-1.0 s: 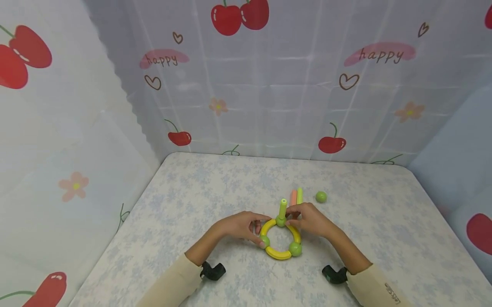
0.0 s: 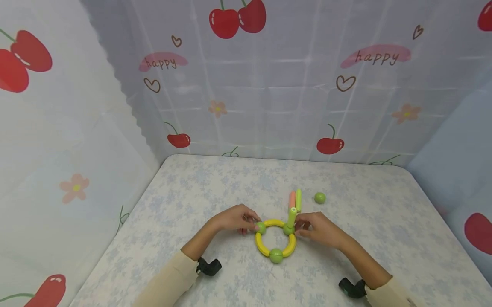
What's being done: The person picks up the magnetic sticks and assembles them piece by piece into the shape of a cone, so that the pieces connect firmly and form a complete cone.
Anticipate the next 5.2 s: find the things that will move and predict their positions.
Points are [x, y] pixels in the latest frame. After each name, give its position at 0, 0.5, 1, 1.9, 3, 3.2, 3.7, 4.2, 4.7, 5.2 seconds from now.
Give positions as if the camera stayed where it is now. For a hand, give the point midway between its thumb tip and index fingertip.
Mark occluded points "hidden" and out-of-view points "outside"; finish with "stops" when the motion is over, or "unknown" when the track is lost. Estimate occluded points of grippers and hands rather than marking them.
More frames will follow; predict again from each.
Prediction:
light green magnetic stick: [292, 217] [292, 227] [285, 234] stops
light green magnetic stick: [298, 200] [298, 200] [298, 200] [298, 200] [297, 201] [297, 201] [297, 201] [297, 200] [291, 193] [281, 200]
left hand: [263, 226] [266, 220] [272, 216] [264, 218] stops
right hand: [295, 231] [296, 240] [291, 247] [297, 212] [299, 199] [298, 200] [300, 203] [300, 203] [294, 197] [283, 206]

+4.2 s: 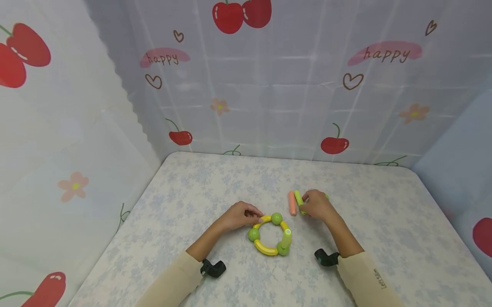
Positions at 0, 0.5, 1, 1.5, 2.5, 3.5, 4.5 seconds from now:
light green magnetic stick: [286, 239] [286, 239] [286, 239] [286, 239] [286, 238] [270, 242] [255, 230]
light green magnetic stick: [300, 201] [294, 194] [284, 201] [279, 207] [279, 210] [292, 222] [287, 236]
right hand: [303, 204] [297, 198] [286, 207] [281, 213] [285, 218] [299, 231] [301, 220]

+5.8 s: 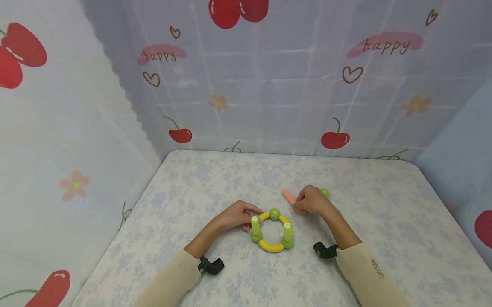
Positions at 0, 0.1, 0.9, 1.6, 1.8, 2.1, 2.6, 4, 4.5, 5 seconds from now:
pink magnetic stick: [290, 198] [289, 199] [281, 197] [276, 201] stops
green magnetic ball: [324, 194] [324, 194] [324, 194] [324, 194] [324, 194] [324, 194] [324, 194] [312, 189] [303, 185] [295, 184]
right hand: [297, 207] [297, 208] [286, 205] [277, 209] [278, 209] [287, 200] [314, 184] [314, 190] [305, 186] [298, 185]

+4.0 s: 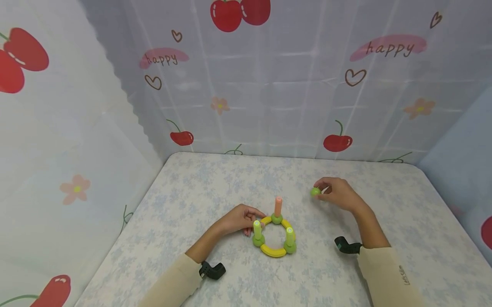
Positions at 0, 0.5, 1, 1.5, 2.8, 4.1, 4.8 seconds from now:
green magnetic ball: [315, 192] [306, 188] [298, 188] [289, 189] [279, 195] [278, 200] [276, 207]
right hand: [317, 193] [308, 189] [300, 188] [292, 190] [281, 196] [279, 201] [277, 208]

